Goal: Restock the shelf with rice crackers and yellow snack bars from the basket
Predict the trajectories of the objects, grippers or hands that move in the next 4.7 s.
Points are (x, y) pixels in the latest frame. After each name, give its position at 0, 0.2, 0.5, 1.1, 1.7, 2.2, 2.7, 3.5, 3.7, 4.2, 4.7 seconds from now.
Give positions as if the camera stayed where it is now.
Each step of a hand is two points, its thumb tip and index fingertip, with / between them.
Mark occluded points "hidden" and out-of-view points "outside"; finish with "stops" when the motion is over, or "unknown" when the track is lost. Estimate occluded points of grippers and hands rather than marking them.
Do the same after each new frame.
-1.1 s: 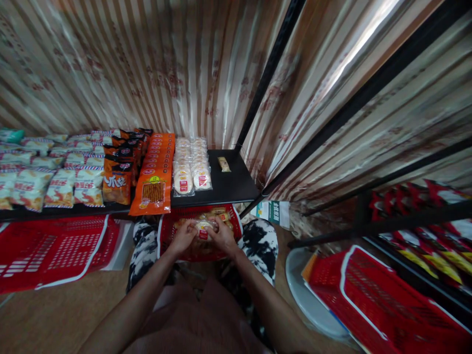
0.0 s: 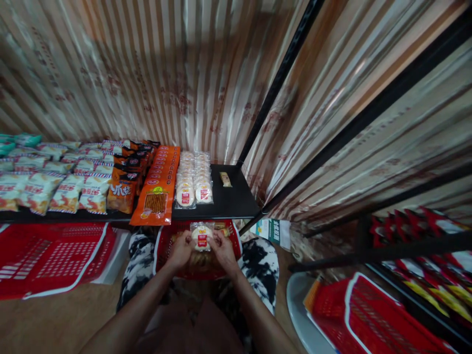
white rice cracker pack with red label: (202, 238) (202, 235) (204, 231) (207, 222) (207, 210) (206, 205) (206, 202) stops
left hand: (195, 241)/(196, 240) (197, 237)/(197, 237) (197, 230)/(198, 229) (197, 223)/(198, 221) (197, 217)/(198, 208) (198, 211)/(199, 202) (198, 211)/(199, 201) (193, 214)/(200, 202) (194, 211)/(196, 198) stops
right hand: (207, 237)/(208, 234) (208, 235)/(209, 233) (210, 231)/(211, 226) (211, 224)/(212, 217) (212, 215)/(213, 207) (212, 209)/(212, 201) (212, 206)/(212, 199) (211, 203)/(212, 198) (211, 203)/(212, 198) (212, 203)/(214, 195) (204, 204)/(207, 191)

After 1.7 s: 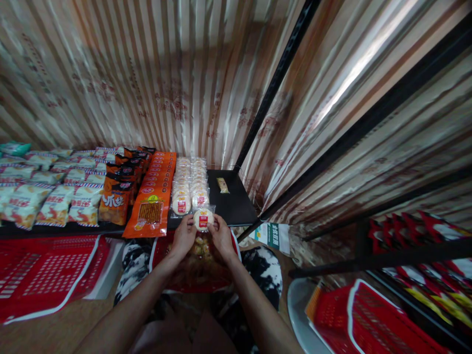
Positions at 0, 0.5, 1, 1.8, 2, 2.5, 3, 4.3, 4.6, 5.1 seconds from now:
white rice cracker pack with red label: (204, 218) (202, 213) (202, 209) (202, 206) (202, 206) (201, 207) (201, 207) (201, 203) stops
left hand: (194, 227)/(194, 217) (194, 221)/(195, 211) (194, 221)/(195, 209) (189, 224)/(196, 211) (190, 220)/(192, 207) stops
right hand: (209, 224)/(210, 216) (209, 217)/(209, 210) (209, 214)/(209, 207) (208, 212)/(209, 205) (208, 212)/(208, 206) (209, 211)/(211, 203) (201, 213)/(203, 199) (200, 209)/(205, 197) stops

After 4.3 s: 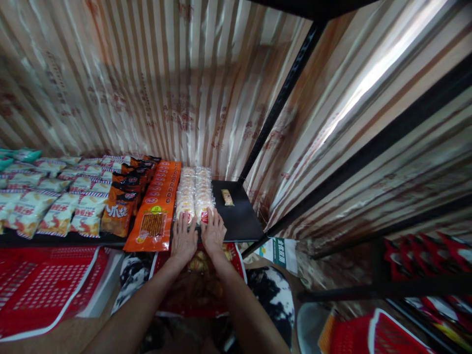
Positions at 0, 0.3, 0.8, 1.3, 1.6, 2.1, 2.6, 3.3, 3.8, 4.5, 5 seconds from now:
left hand: (196, 232)/(196, 218) (196, 232)/(196, 219) (195, 232)/(196, 218) (195, 233)/(196, 218) (195, 234)/(196, 219) (181, 293)/(183, 298) (183, 288)/(186, 285) (190, 281)/(190, 287) (197, 272)/(192, 276) unknown
right hand: (204, 222)/(209, 209) (204, 222)/(209, 210) (204, 222)/(209, 208) (203, 222)/(210, 209) (204, 225)/(209, 211) (194, 293)/(190, 291) (195, 293)/(189, 291) (202, 283)/(196, 280) (206, 274)/(205, 268) (203, 281)/(203, 266) (198, 283)/(197, 270)

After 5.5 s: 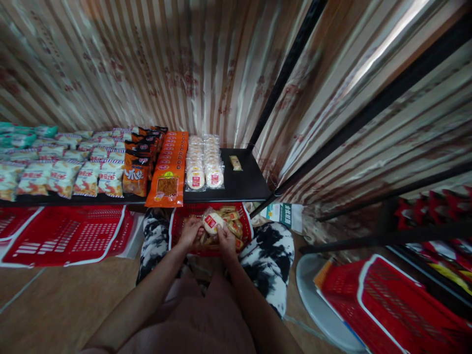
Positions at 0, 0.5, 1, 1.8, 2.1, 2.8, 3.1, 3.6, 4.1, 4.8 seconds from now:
white rice cracker pack with red label: (212, 221) (211, 229) (209, 230) (206, 206) (201, 193) (198, 187) stops
left hand: (204, 221)/(201, 224) (200, 225)/(204, 216) (206, 230)/(205, 229) (197, 208)/(195, 198) (198, 207)/(202, 194) (198, 206)/(198, 191) (199, 206)/(199, 190) (196, 203)/(200, 188) (196, 183)/(190, 174) (195, 163)/(193, 159)
right hand: (218, 226)/(214, 224) (216, 228)/(214, 224) (212, 230)/(211, 224) (210, 207)/(209, 205) (206, 195)/(205, 194) (205, 188)/(206, 187) (213, 178)/(217, 168) (202, 181)/(210, 168) stops

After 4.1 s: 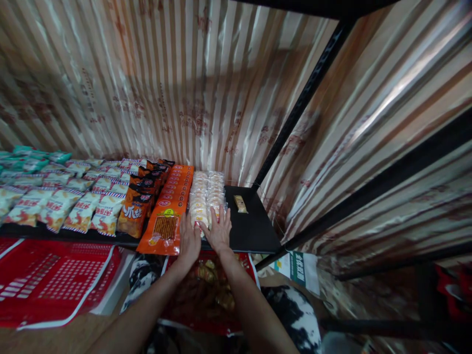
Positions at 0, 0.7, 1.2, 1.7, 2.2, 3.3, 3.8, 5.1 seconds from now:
left hand: (196, 227)/(191, 214) (197, 202)/(196, 197) (195, 195)/(193, 192) unknown
right hand: (202, 223)/(212, 209) (203, 223)/(212, 209) (203, 223)/(212, 209) (203, 223)/(212, 209) (203, 222)/(212, 209) (208, 221)/(216, 208) (213, 240)/(214, 229) (201, 283)/(194, 276)

